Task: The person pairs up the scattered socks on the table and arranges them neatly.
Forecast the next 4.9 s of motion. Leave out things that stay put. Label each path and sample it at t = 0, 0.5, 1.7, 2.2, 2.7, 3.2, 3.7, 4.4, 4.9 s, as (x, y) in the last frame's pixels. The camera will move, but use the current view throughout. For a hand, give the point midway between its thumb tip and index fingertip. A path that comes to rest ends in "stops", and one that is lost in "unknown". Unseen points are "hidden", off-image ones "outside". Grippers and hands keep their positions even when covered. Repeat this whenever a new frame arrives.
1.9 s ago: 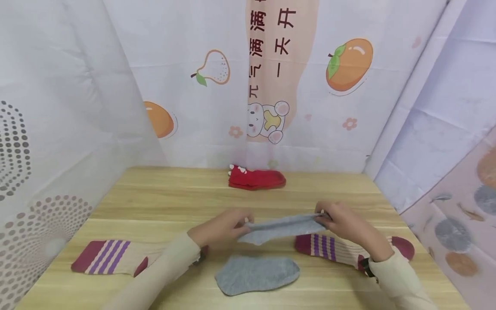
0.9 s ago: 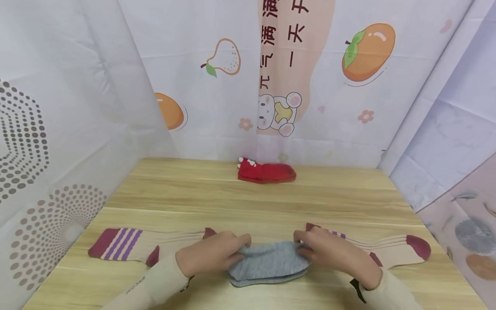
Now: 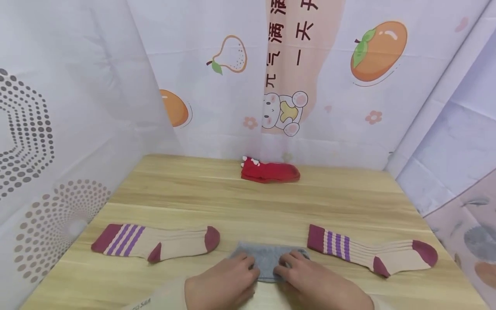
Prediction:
gray ankle sock: (267, 259) (264, 244) (269, 196) (269, 187) stops
beige sock with purple stripes: (157, 242) (157, 242) (157, 242) (157, 242) (157, 242) (157, 242) (157, 242) (138, 253) (142, 260)
left hand: (253, 291) (250, 275) (257, 215) (259, 204) (252, 201) (212, 218) (143, 212) (111, 235) (117, 230)
right hand: (276, 291) (272, 263) (278, 205) (276, 197) (267, 210) (230, 234) (204, 234) (207, 249) (213, 252)

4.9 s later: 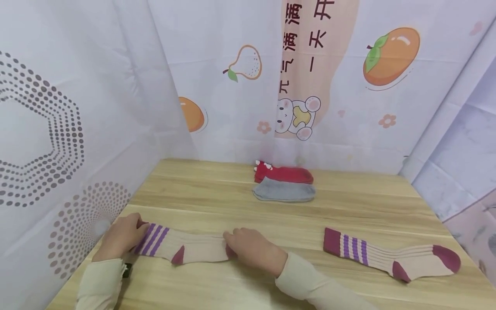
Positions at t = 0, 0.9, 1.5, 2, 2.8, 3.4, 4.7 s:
beige sock with purple stripes: (182, 246) (207, 232) (236, 239) (253, 246) (280, 262) (283, 276) (284, 279)
left hand: (139, 229) (153, 219) (180, 227) (196, 233) (218, 250) (226, 260) (327, 233)
right hand: (230, 252) (263, 238) (295, 239) (317, 248) (344, 262) (340, 273) (411, 237)

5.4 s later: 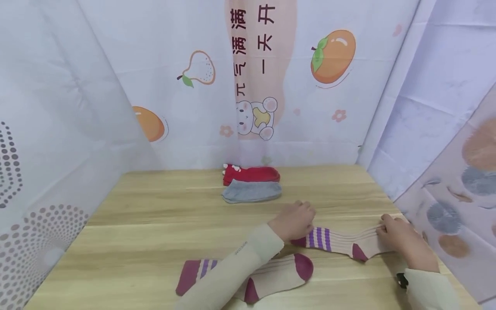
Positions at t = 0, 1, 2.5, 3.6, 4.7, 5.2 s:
beige sock with purple stripes: (351, 243) (342, 230) (300, 229) (249, 262) (248, 276) (250, 277)
left hand: (310, 224) (299, 210) (245, 222) (187, 257) (199, 268) (224, 300)
right hand: (385, 227) (393, 230) (351, 222) (303, 247) (295, 255) (275, 293)

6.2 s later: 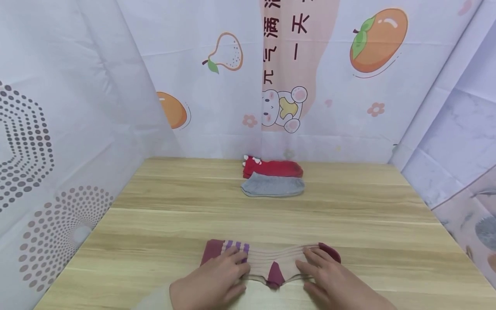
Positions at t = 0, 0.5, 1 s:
beige sock with purple stripes: (273, 263) (273, 249) (275, 224)
left hand: (247, 284) (245, 268) (252, 241)
right hand: (298, 280) (299, 262) (297, 236)

